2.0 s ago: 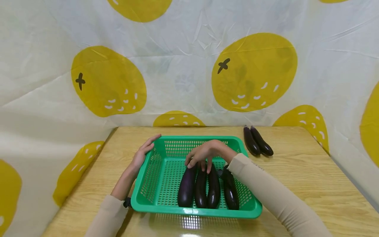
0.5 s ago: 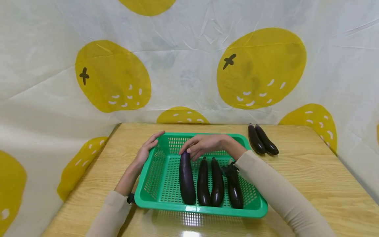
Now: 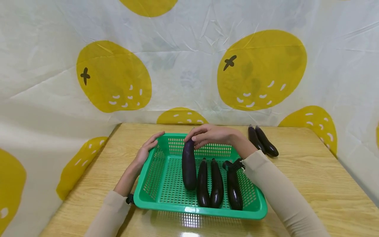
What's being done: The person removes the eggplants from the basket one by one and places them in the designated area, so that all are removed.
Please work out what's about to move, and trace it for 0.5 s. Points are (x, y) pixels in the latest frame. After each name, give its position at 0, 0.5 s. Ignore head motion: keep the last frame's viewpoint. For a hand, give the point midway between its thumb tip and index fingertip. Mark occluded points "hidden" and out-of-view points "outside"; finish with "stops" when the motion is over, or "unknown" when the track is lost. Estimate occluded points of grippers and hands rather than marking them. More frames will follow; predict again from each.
thick purple eggplant: (189, 164) (190, 153)
right hand: (192, 142) (195, 132)

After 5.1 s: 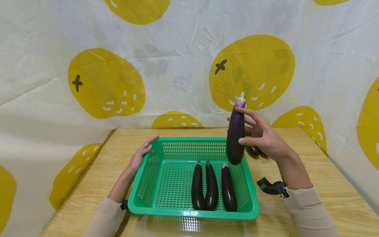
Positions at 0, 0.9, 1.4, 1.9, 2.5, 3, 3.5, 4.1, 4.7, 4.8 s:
thick purple eggplant: (236, 132) (240, 129) (247, 127) (258, 123) (273, 121) (278, 121) (278, 127) (276, 132) (274, 137) (274, 137)
right hand: (243, 124) (246, 122) (253, 122) (266, 117) (276, 120) (279, 122) (280, 127) (277, 132) (277, 137) (277, 137)

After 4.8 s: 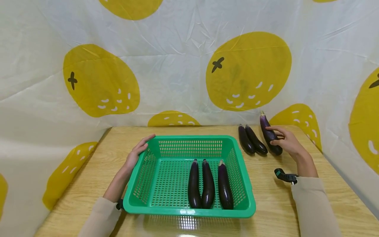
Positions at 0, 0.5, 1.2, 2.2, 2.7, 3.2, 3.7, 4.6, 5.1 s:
right hand: (273, 135) (272, 136) (271, 137) (272, 137) (273, 137) (273, 138) (275, 137) (278, 134) (275, 122)

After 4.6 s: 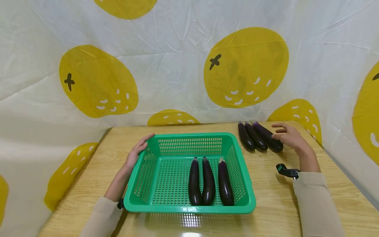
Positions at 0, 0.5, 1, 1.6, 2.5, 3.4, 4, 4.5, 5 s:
right hand: (277, 130) (274, 118) (268, 112) (255, 114) (212, 130) (192, 152) (191, 165) (190, 173) (190, 179)

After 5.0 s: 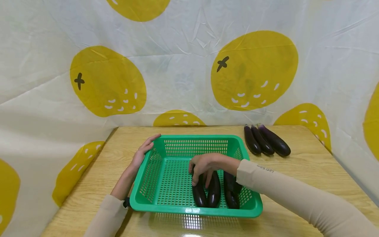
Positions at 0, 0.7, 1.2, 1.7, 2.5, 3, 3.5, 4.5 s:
slender dark eggplant: (198, 185) (195, 179) (198, 170) (208, 157) (234, 143) (260, 139) (271, 137) (281, 136)
right hand: (194, 181) (191, 173) (195, 163) (204, 149) (233, 129) (265, 125) (277, 126) (286, 125)

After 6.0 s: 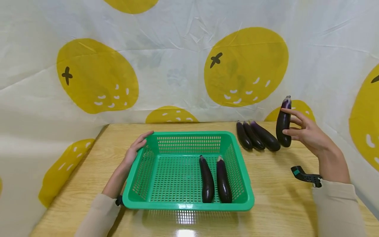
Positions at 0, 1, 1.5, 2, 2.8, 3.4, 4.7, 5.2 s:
slender dark eggplant: (284, 123) (288, 123) (290, 125) (286, 128) (284, 130) (279, 134) (275, 133) (274, 133)
right hand: (288, 119) (289, 123) (290, 126) (289, 130) (288, 134) (290, 134) (288, 136) (287, 136)

